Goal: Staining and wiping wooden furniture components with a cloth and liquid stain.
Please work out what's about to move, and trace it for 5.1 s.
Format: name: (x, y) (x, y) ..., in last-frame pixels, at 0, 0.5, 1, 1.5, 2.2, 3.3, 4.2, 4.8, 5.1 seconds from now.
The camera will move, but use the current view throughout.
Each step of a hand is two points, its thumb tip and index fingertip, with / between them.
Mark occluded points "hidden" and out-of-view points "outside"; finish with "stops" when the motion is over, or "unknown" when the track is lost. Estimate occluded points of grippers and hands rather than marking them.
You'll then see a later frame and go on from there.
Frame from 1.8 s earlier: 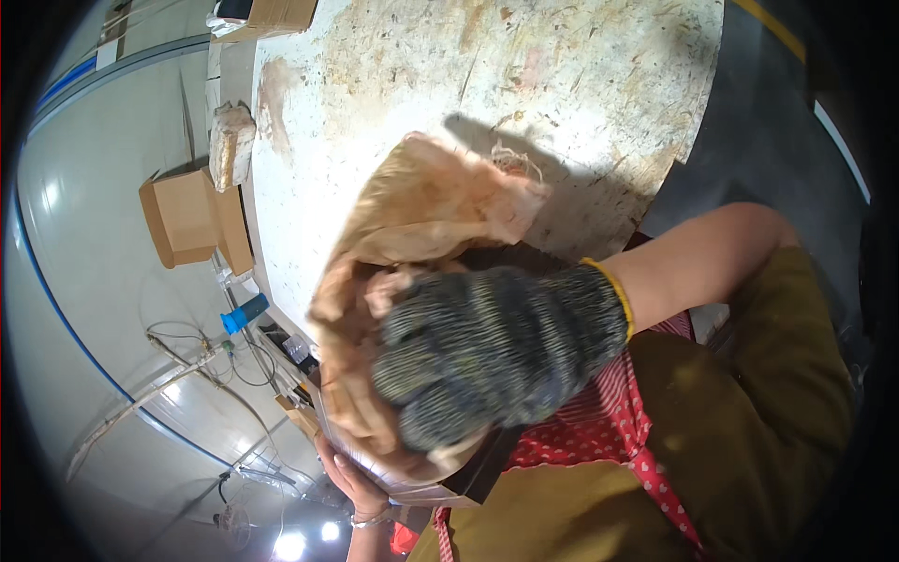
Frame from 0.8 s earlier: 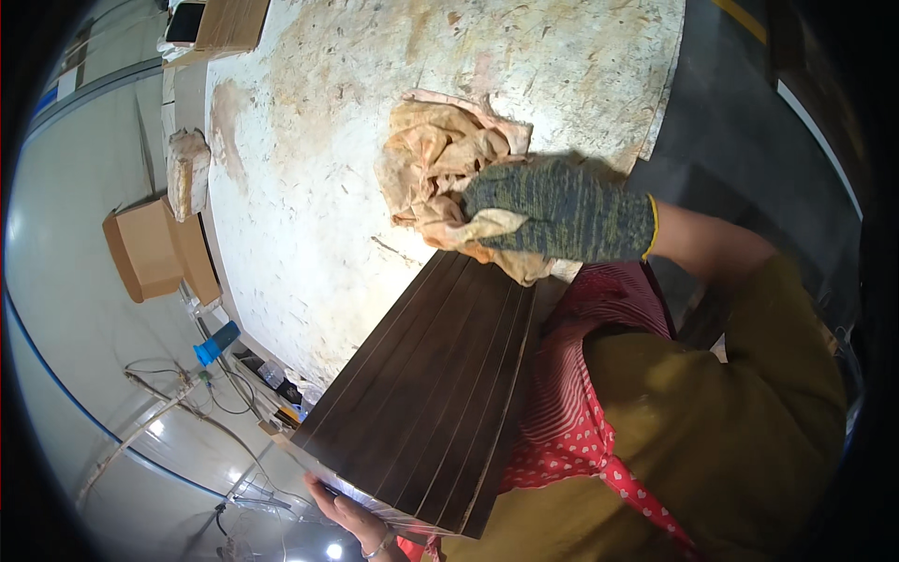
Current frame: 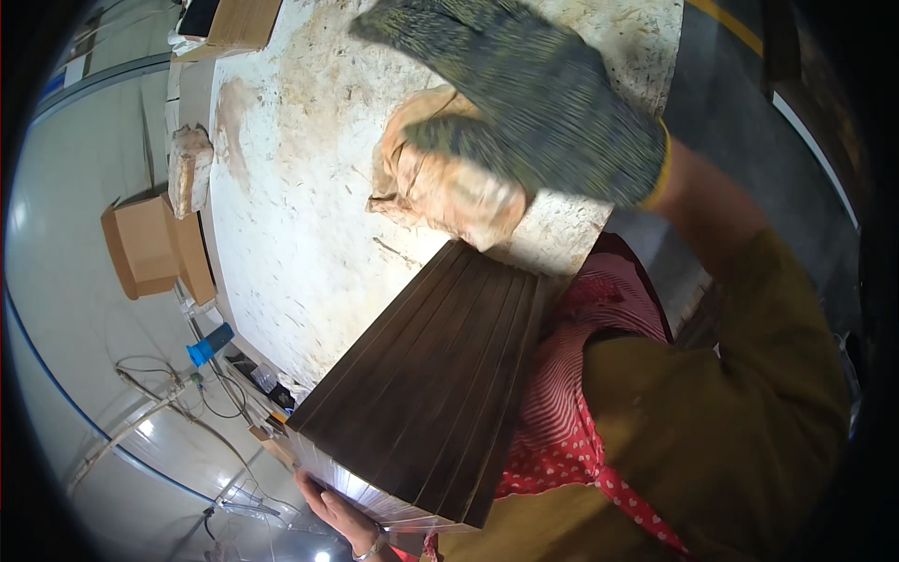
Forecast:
stained beige cloth: (449, 176) (429, 169) stops
stack of dark wooden boards: (421, 393) (410, 414) (410, 404) (413, 401) (403, 406) (421, 389) (416, 408) (418, 407) (422, 395)
clear bottle with a black cap: hidden hidden hidden hidden hidden (438, 47) (467, 115) outside hidden
left hand: (320, 500)/(298, 478) (297, 490)/(301, 474) (326, 513)/(342, 508) (322, 512)/(336, 505) (272, 482)/(264, 457) (322, 454)/(312, 431) (317, 458)/(316, 432) (314, 464)/(319, 435) (305, 475)/(313, 443)
right hand: (403, 143)/(364, 104) (420, 283)/(386, 286) (424, 262)/(396, 270) (410, 281)/(378, 297) (405, 294)/(371, 303) (494, 44)/(452, 7) (514, 90)/(472, 71) outside outside

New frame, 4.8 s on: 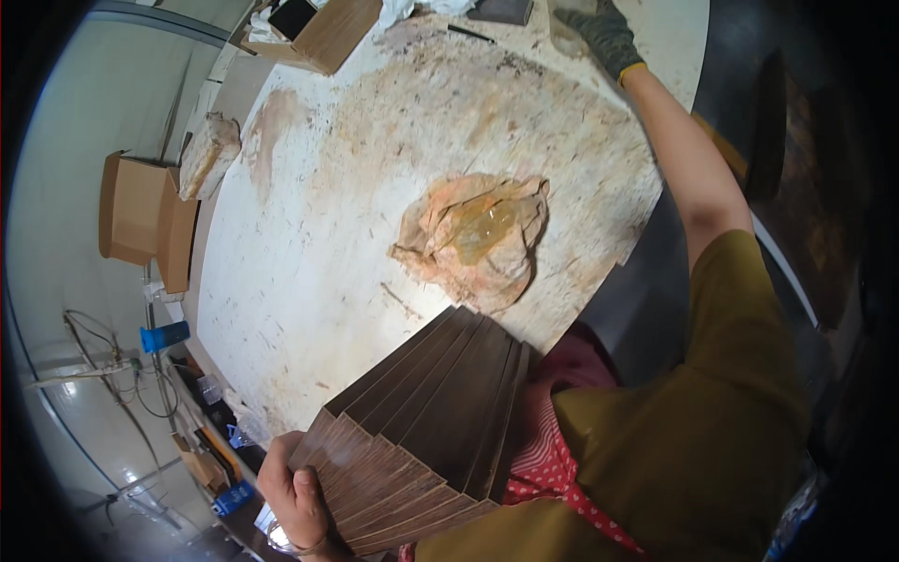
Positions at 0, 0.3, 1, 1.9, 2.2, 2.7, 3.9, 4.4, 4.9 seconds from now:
stained beige cloth: (473, 239) (473, 239) (414, 314) (443, 277) (467, 254) (469, 293) (447, 296) (446, 311) (479, 298)
stack of dark wooden boards: (419, 429) (416, 422) (375, 473) (379, 434) (385, 423) (383, 458) (396, 456) (384, 470) (399, 451)
left hand: (307, 457)/(301, 434) (288, 467)/(287, 441) (296, 493)/(258, 433) (291, 494)/(246, 436) (285, 488)/(245, 443) (279, 490)/(254, 450) (316, 494)/(278, 446) (300, 499)/(257, 448) (309, 497)/(277, 454)
right hand: (566, 16)/outside (583, 47)/(613, 16) (493, 330)/(468, 274) (505, 280)/(444, 294) (546, 249)/(488, 272) (497, 275)/(430, 315) (450, 294)/(430, 323) (553, 322)/(453, 363) (535, 284)/(468, 377)

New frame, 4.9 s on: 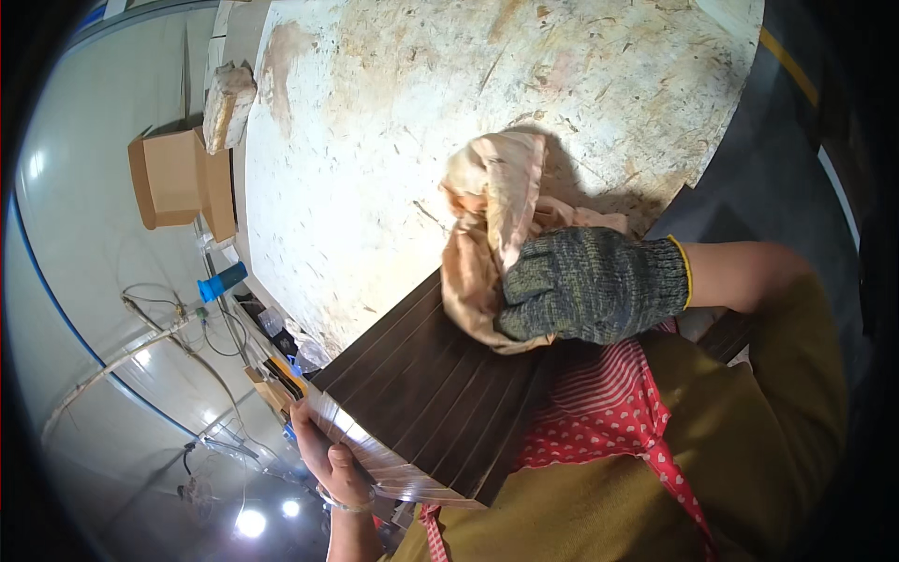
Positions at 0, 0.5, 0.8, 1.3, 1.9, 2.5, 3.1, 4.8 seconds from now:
stained beige cloth: (494, 232) (444, 265) (459, 259) (481, 245) (510, 208) (463, 197) (397, 265) (556, 208)
stack of dark wooden boards: (428, 393) (414, 428) (415, 414) (421, 407) (436, 389) (431, 390) (422, 441) (429, 350)
left hand: (330, 451)/(311, 402) (333, 451)/(313, 402) (334, 449)/(315, 401) (333, 451)/(309, 400) (338, 448)/(301, 397) (325, 436)/(319, 402) (320, 434)/(302, 394) (306, 412)/(306, 384)
right hand: (569, 211)/(471, 341) (503, 364)/(457, 349) (534, 442)/(436, 445) (538, 263)/(485, 308) (547, 218)/(498, 259) (485, 192)/(448, 251) (491, 288)/(385, 303) (641, 233)/(546, 207)

